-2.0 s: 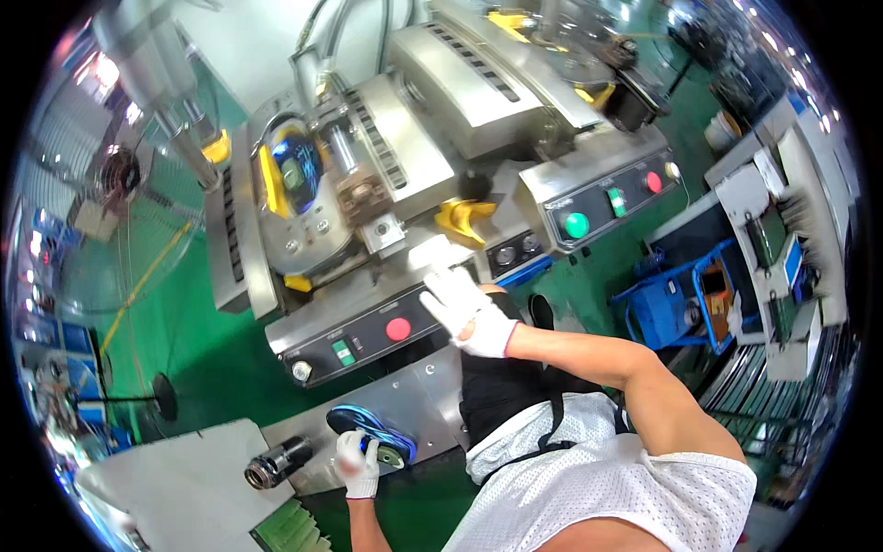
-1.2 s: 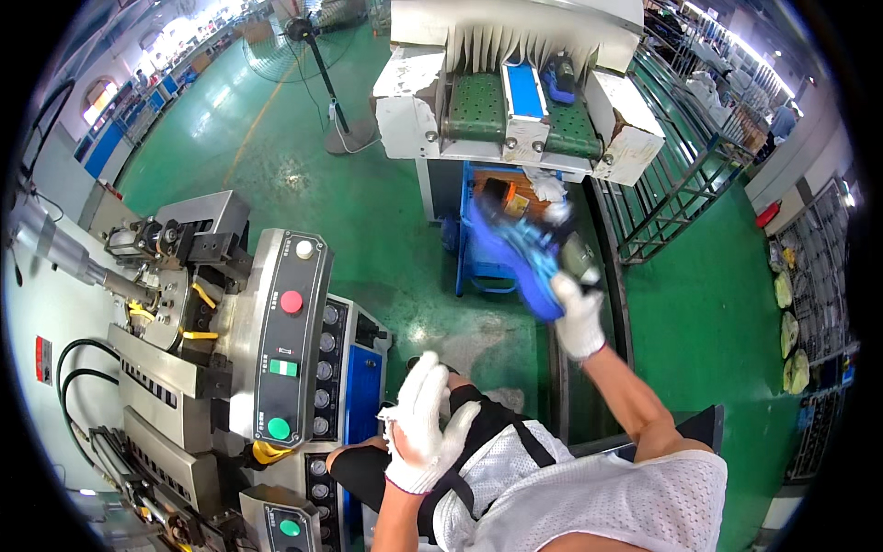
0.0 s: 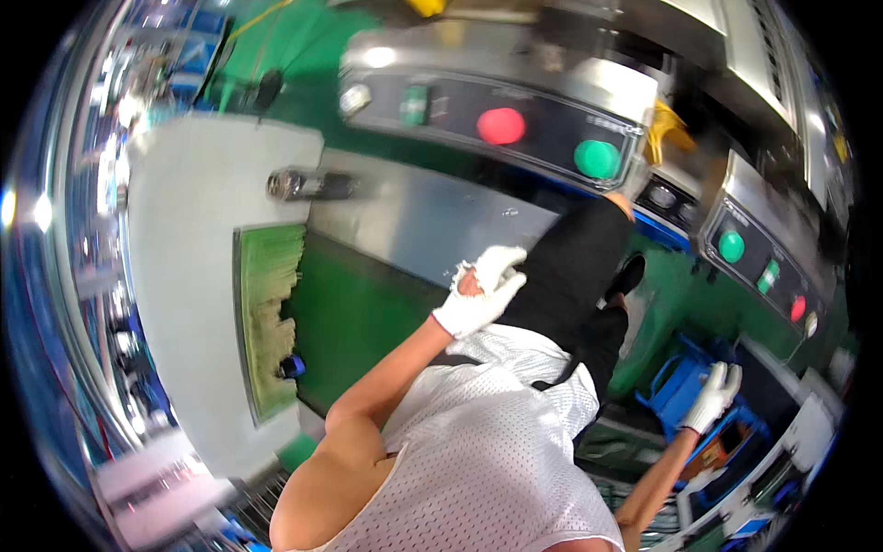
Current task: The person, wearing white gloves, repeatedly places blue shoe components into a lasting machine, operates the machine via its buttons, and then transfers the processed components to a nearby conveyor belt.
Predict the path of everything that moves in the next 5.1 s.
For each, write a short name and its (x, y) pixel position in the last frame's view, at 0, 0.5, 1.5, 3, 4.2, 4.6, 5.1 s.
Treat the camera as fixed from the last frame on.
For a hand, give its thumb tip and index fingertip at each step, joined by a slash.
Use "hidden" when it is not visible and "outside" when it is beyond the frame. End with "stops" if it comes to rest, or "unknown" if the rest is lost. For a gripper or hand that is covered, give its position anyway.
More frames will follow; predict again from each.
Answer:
blue and black sneaker on a last: (290, 367) (290, 367) (318, 350) (630, 365) (847, 241) (791, 74) (800, 88)
blue and black sneaker on a last: hidden hidden hidden hidden (669, 301) (605, 248) (599, 264)
left hand: (517, 284)/(519, 259) (313, 354)/(299, 355) (316, 351)/(308, 369) (818, 242)/(845, 212) (612, 302)/(641, 290) (557, 302)/(571, 297) (557, 294)/(572, 289)
right hand: (725, 367)/(733, 364) (670, 275)/(681, 245) (711, 342)/(718, 333) (642, 392)/(645, 350) (840, 266)/(838, 269) (783, 77)/(796, 88) (793, 124)/(813, 121)

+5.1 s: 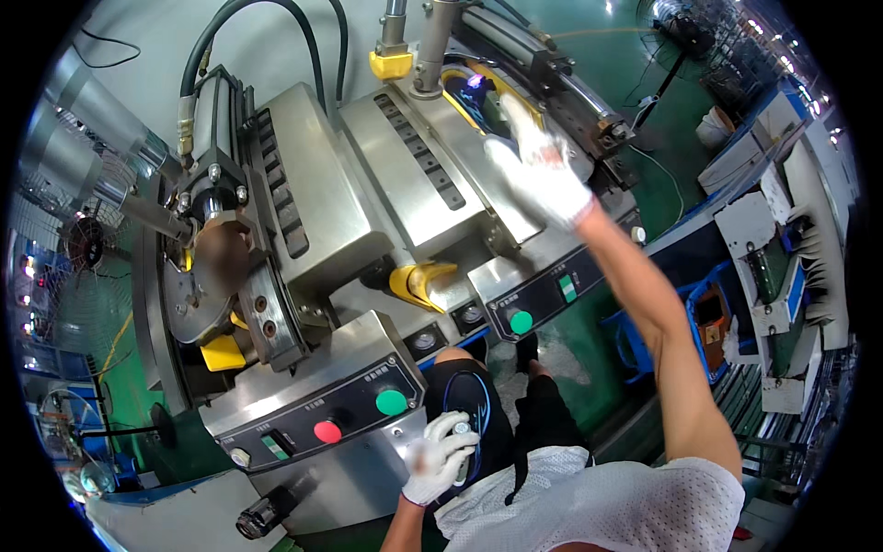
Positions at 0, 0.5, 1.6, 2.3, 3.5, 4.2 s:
blue and black sneaker on a last: (466, 421) (496, 436) (783, 338) hidden hidden hidden
blue and black sneaker on a last: hidden hidden hidden hidden outside (402, 506)
left hand: (470, 451)/(475, 441) (484, 420)/(488, 407) (442, 476)/(435, 462) (349, 544)/(333, 541) outside (352, 510)/(348, 480)
right hand: (490, 159)/(504, 119) (519, 401)/(543, 335) (782, 341)/(786, 349) (404, 481)/(367, 463) (360, 506)/(339, 500) (420, 486)/(402, 491)

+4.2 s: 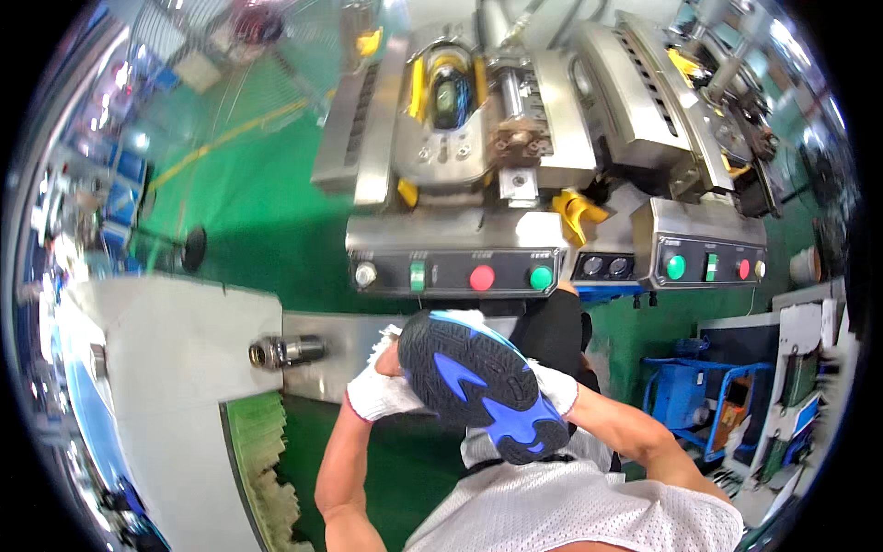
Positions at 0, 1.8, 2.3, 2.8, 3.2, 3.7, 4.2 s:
blue and black sneaker on a last: (450, 97) (390, 360) (394, 348) (402, 368) (593, 373) (778, 480) hidden
blue and black sneaker on a last: (483, 386) (478, 95) (473, 89) (435, 97) hidden hidden hidden
left hand: (434, 367)/(448, 336) (402, 394)/(375, 368) (412, 376)/(378, 359) (403, 368)/(400, 361) (577, 370)/(576, 362) (641, 427)/(679, 404) (605, 409)/(615, 383)
right hand: (515, 372)/(485, 374) (463, 83)/(474, 70) (444, 86)/(458, 78) (514, 309)/(513, 263) (549, 424)/(581, 364) (750, 490)/(748, 490) (767, 481)/(785, 472)

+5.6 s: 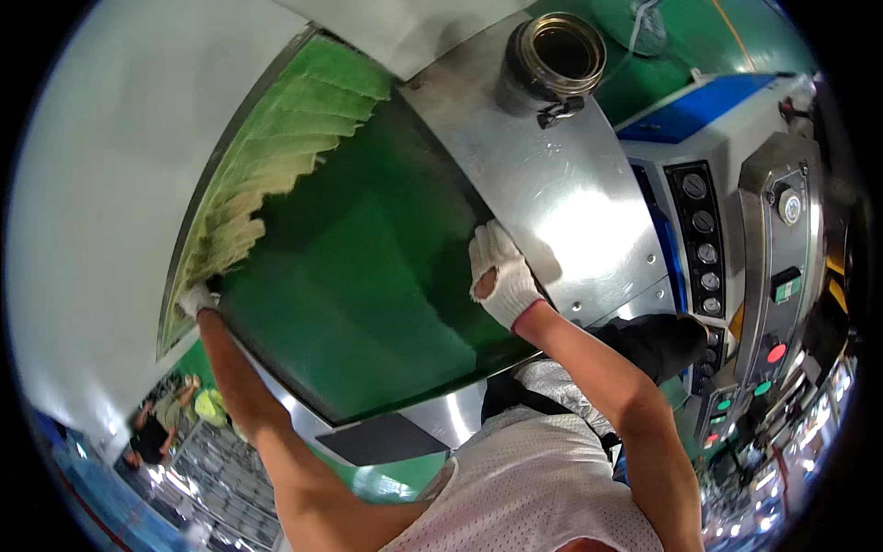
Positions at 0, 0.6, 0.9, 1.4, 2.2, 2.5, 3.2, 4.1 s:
blue and black sneaker on a last: hidden hidden hidden hidden (796, 390) (796, 390) (780, 468) (661, 364)
blue and black sneaker on a last: hidden hidden hidden (415, 254) (670, 420) (644, 428) (675, 438) (796, 358)
left hand: (197, 281)/(184, 280) (203, 261)/(193, 261) (215, 271)/(203, 271) (396, 267)/(372, 249) (745, 452)/(762, 458) (803, 376)/(818, 362) (799, 440)/(801, 444) (655, 378)/(665, 385)
right hand: (482, 265)/(480, 240) (476, 269)/(472, 237) (469, 275)/(471, 239) (570, 386)/(582, 345) (660, 442)/(661, 418) (633, 447)/(612, 444) (662, 452)/(657, 447) (800, 351)/(795, 355)

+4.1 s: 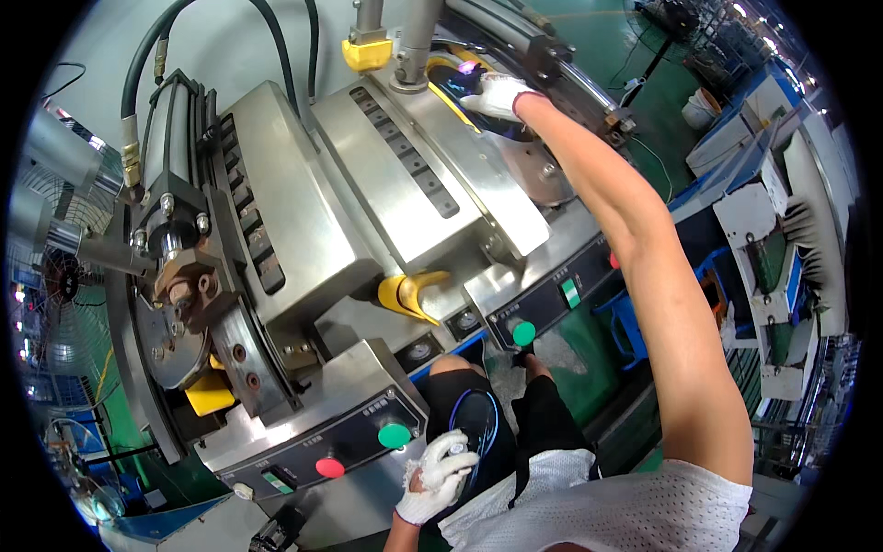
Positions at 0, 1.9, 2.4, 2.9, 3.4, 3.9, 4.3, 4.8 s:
blue and black sneaker on a last: (473, 435) (756, 244) hidden hidden hidden hidden hidden hidden
blue and black sneaker on a last: hidden hidden hidden hidden outside (406, 538) (394, 451) (462, 387)
left hand: (465, 471)/(474, 460) (453, 487)/(443, 477) (375, 551)/(360, 548) outside outside outside/(393, 551) (303, 457)/(266, 418) (218, 308)/(176, 288)
right hand: (456, 104)/(478, 92) (740, 258)/(748, 259) (432, 484)/(396, 471) (384, 518)/(357, 507) (381, 520)/(353, 511) (402, 492)/(406, 478) (441, 471)/(431, 469) (488, 446)/(460, 419)

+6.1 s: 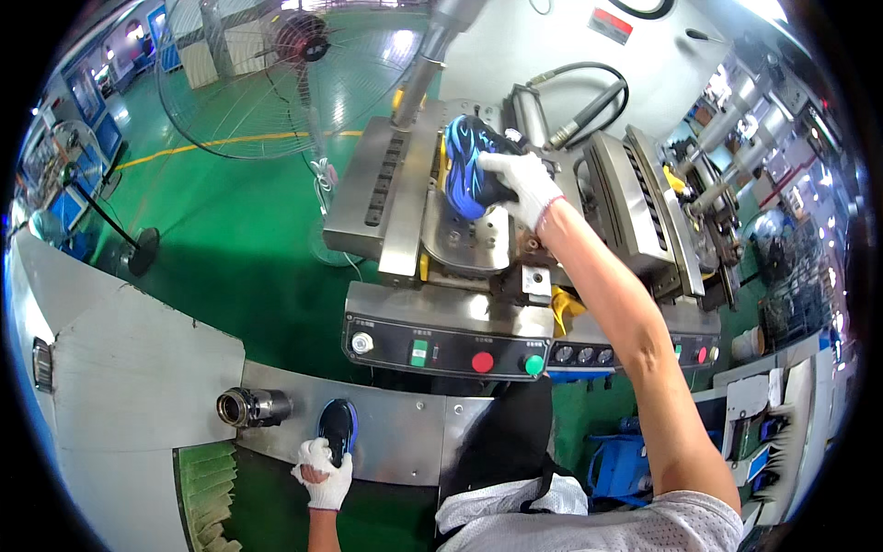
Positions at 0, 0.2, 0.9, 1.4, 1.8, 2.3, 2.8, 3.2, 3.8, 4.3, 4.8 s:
blue and black sneaker on a last: (337, 432) (346, 433) (353, 447) (428, 451) (657, 457) (753, 432) hidden hidden hidden hidden hidden
blue and black sneaker on a last: (477, 166) (487, 182) (476, 178) (476, 178) (476, 178) hidden hidden hidden hidden hidden hidden
blue and black sneaker on a last: hidden hidden hidden hidden hidden hidden outside outside outside (284, 544) (454, 470)
left hand: (343, 460)/(321, 446) (358, 461)/(337, 443) (365, 465)/(335, 441) (434, 436)/(424, 432) (661, 481)/(684, 451) (574, 476)/(584, 452) (384, 477)/(369, 466) (279, 528)/(263, 524) outside outside (463, 482)/(459, 469)
right hand: (474, 164)/(478, 165) (479, 167)/(489, 159) (463, 336)/(489, 277) (493, 480)/(499, 412) (647, 480)/(659, 465) (733, 440)/(731, 451) (654, 426)/(664, 417) (437, 475)/(413, 447) (373, 504)/(360, 490) (365, 513)/(345, 497) (465, 480)/(461, 464)

